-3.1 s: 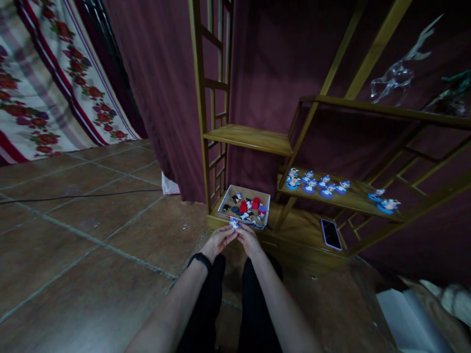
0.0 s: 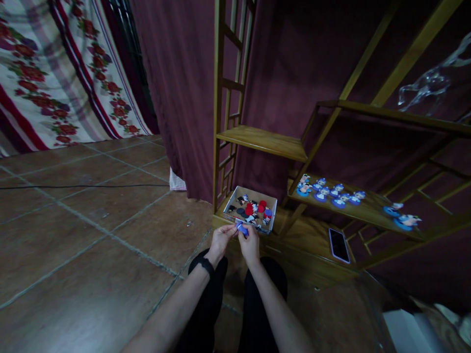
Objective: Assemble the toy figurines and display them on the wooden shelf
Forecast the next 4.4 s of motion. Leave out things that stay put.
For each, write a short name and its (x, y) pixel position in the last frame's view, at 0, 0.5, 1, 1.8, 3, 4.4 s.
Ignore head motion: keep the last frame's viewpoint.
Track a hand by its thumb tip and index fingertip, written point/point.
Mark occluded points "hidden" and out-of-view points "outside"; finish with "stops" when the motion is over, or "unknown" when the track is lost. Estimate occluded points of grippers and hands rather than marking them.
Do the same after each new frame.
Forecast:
left hand: (239, 230)/(238, 227) (241, 233)/(240, 229) (238, 229)/(237, 229) (241, 231)/(241, 230) (243, 234)/(242, 229) (240, 236)/(242, 238)

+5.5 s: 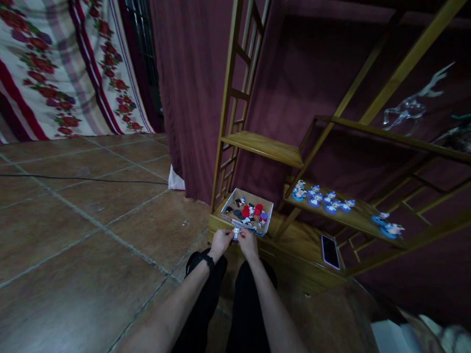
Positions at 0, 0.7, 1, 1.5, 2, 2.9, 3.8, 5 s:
left hand: (234, 234)/(236, 238) (235, 232)/(236, 236) (235, 230)/(235, 233) (236, 231)/(234, 233) (237, 230)/(237, 232) (239, 233)/(237, 228) (234, 230)/(235, 225) (231, 228)/(233, 225)

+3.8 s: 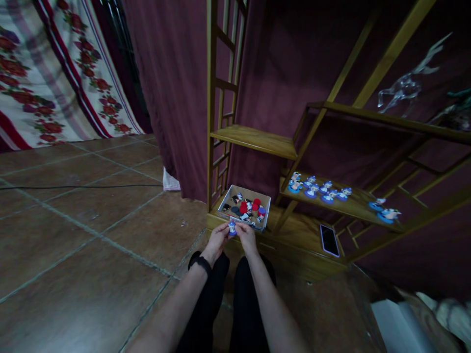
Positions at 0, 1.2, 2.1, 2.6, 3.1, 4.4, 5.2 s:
left hand: (232, 229)/(232, 223) (227, 227)/(230, 223) (230, 227)/(229, 228) (232, 231)/(229, 229) (230, 232)/(228, 233) (233, 229)/(233, 229) (231, 227)/(233, 228)

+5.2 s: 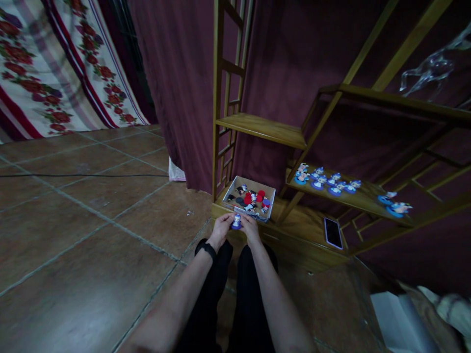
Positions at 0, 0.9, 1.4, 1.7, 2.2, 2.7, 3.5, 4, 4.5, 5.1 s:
left hand: (236, 216)/(238, 217) (238, 218)/(239, 217) (238, 218)/(239, 216) (237, 218)/(239, 216) (239, 219)/(240, 216) (241, 223)/(240, 217) (244, 224)/(243, 219) (244, 226)/(244, 221) (240, 227)/(244, 222) (245, 228)/(248, 225)

